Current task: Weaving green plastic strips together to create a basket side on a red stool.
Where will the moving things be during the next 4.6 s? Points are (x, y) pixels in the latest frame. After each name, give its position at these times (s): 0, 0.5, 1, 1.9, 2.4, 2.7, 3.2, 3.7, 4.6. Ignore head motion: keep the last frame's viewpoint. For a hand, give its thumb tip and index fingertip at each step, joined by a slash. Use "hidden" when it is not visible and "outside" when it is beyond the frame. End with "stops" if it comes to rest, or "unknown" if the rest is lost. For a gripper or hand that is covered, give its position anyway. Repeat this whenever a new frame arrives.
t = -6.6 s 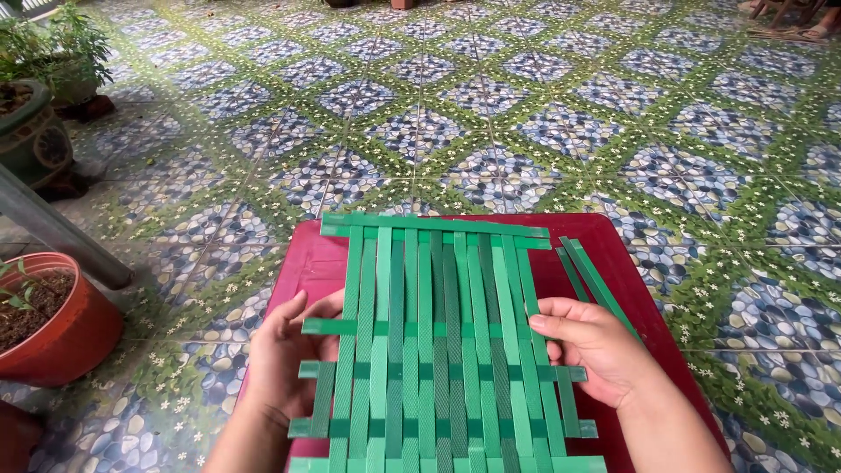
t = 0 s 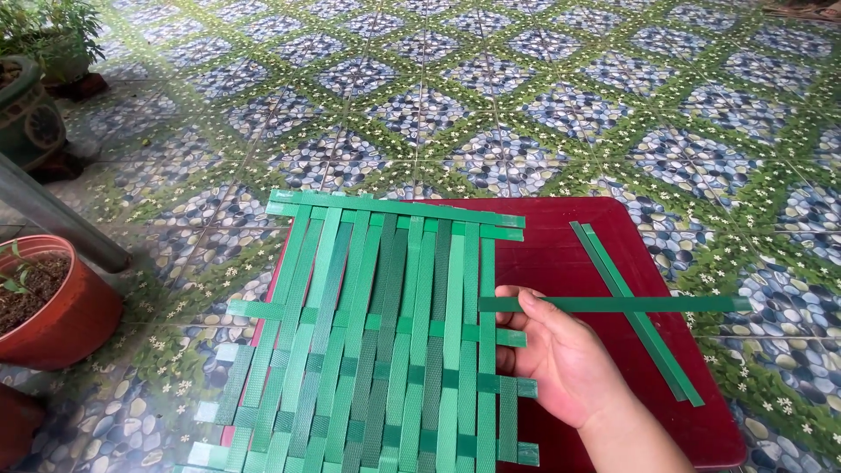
woven green plastic panel: (381, 342) (427, 377) (429, 360) (438, 363) (442, 367) (442, 368) (441, 369) (440, 369) (439, 354)
green plastic strip: (615, 305) (615, 306) (632, 306) (617, 312) (615, 315) (624, 317) (624, 310) (628, 302) (628, 300)
right hand: (524, 295)/(497, 294) (511, 316)/(504, 305) (514, 313)/(510, 304) (521, 311)/(511, 306) (527, 306)/(513, 299) (528, 307)/(516, 300) (532, 300)/(508, 305) (520, 302)/(503, 305) (535, 296)/(522, 285)

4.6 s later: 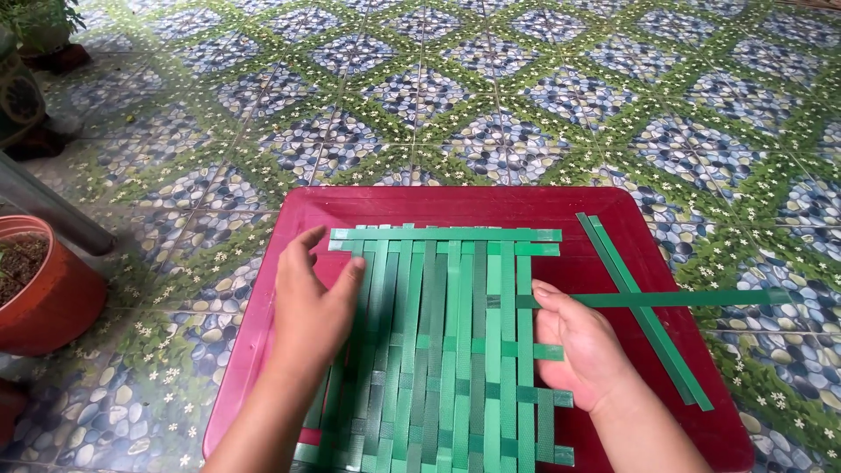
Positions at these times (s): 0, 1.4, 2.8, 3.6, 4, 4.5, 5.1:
woven green plastic panel: (436, 352) (433, 365) (423, 372) (418, 370) (396, 380) stops
green plastic strip: (639, 300) (653, 314) (637, 330) (610, 316) (585, 321) (570, 309) (582, 302)
left hand: (357, 262)/(322, 229) (487, 353)/(485, 301) (492, 349)/(478, 288) (473, 340)/(454, 287) (414, 274)/(417, 239) (417, 285)/(411, 250) (411, 277)/(411, 250)
right hand: (539, 294)/(525, 281) (529, 294)/(510, 273) (520, 293)/(501, 277) (509, 296)/(489, 292) (483, 309)/(469, 309) (541, 297)/(525, 298) (524, 295)/(517, 292)

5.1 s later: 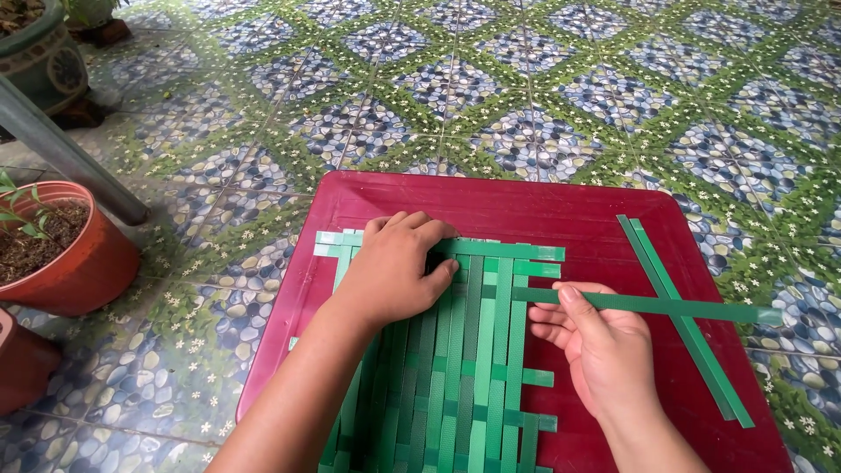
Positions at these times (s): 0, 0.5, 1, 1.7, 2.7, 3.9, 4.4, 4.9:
woven green plastic panel: (427, 361) (425, 364) (425, 366) (428, 350) (419, 345) stops
green plastic strip: (627, 304) (629, 312) (632, 317) (602, 298) (590, 296) (549, 289) (550, 288) (560, 290)
left hand: (451, 265)/(451, 238) (429, 263)/(447, 241) (435, 257)/(450, 240) (462, 239)/(447, 244) (469, 237)/(463, 249) (435, 266)/(459, 259) (435, 266)/(457, 261) (439, 254)/(444, 251)
right hand: (565, 292)/(557, 288) (566, 292)/(557, 287) (569, 295)/(560, 289) (574, 280)/(558, 279) (563, 282)/(545, 278) (559, 278)/(547, 277) (559, 277)/(548, 278) (553, 277)/(540, 277)

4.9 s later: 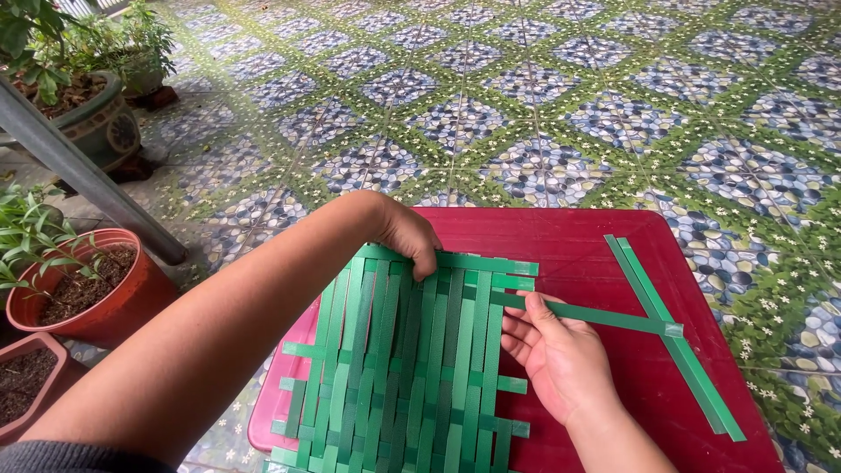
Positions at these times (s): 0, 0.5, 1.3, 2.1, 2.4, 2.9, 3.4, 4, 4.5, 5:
green plastic strip: (541, 307) (537, 305) (515, 303) (515, 300) (511, 301) (499, 299) (490, 300) (489, 301) (488, 298) (471, 298)
left hand: (423, 277)/(434, 275) (439, 277)/(434, 255) (403, 286)/(423, 258) (396, 290)/(426, 272) (394, 279)/(417, 263) (406, 275)/(401, 270) (380, 286)/(400, 263) (371, 282)/(405, 257) (381, 277)/(390, 261) (381, 278)/(396, 254)
right hand: (532, 295)/(523, 296) (533, 297)/(522, 299) (550, 295)/(540, 298) (549, 293)/(543, 292) (541, 294)/(532, 291) (526, 299)/(516, 295) (525, 300)/(516, 299) (517, 300)/(504, 297) (544, 294)/(546, 298) (524, 298)/(525, 295)

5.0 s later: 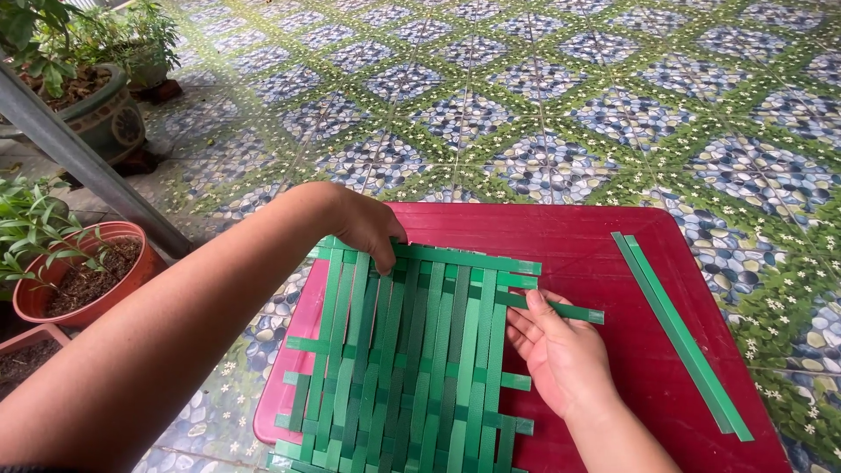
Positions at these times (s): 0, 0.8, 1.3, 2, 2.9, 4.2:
green plastic strip: (478, 293) (473, 294) (469, 292) (465, 289) (466, 292) (450, 290)
left hand: (388, 272)/(403, 248) (348, 274)/(363, 263) (356, 265)/(362, 256) (370, 269)/(369, 254) (355, 273)/(362, 269) (365, 270)/(365, 264)
right hand: (531, 293)/(533, 291) (531, 296)/(514, 289) (523, 299)/(510, 292) (525, 296)/(517, 299) (524, 296)/(515, 299) (526, 298)/(527, 301)

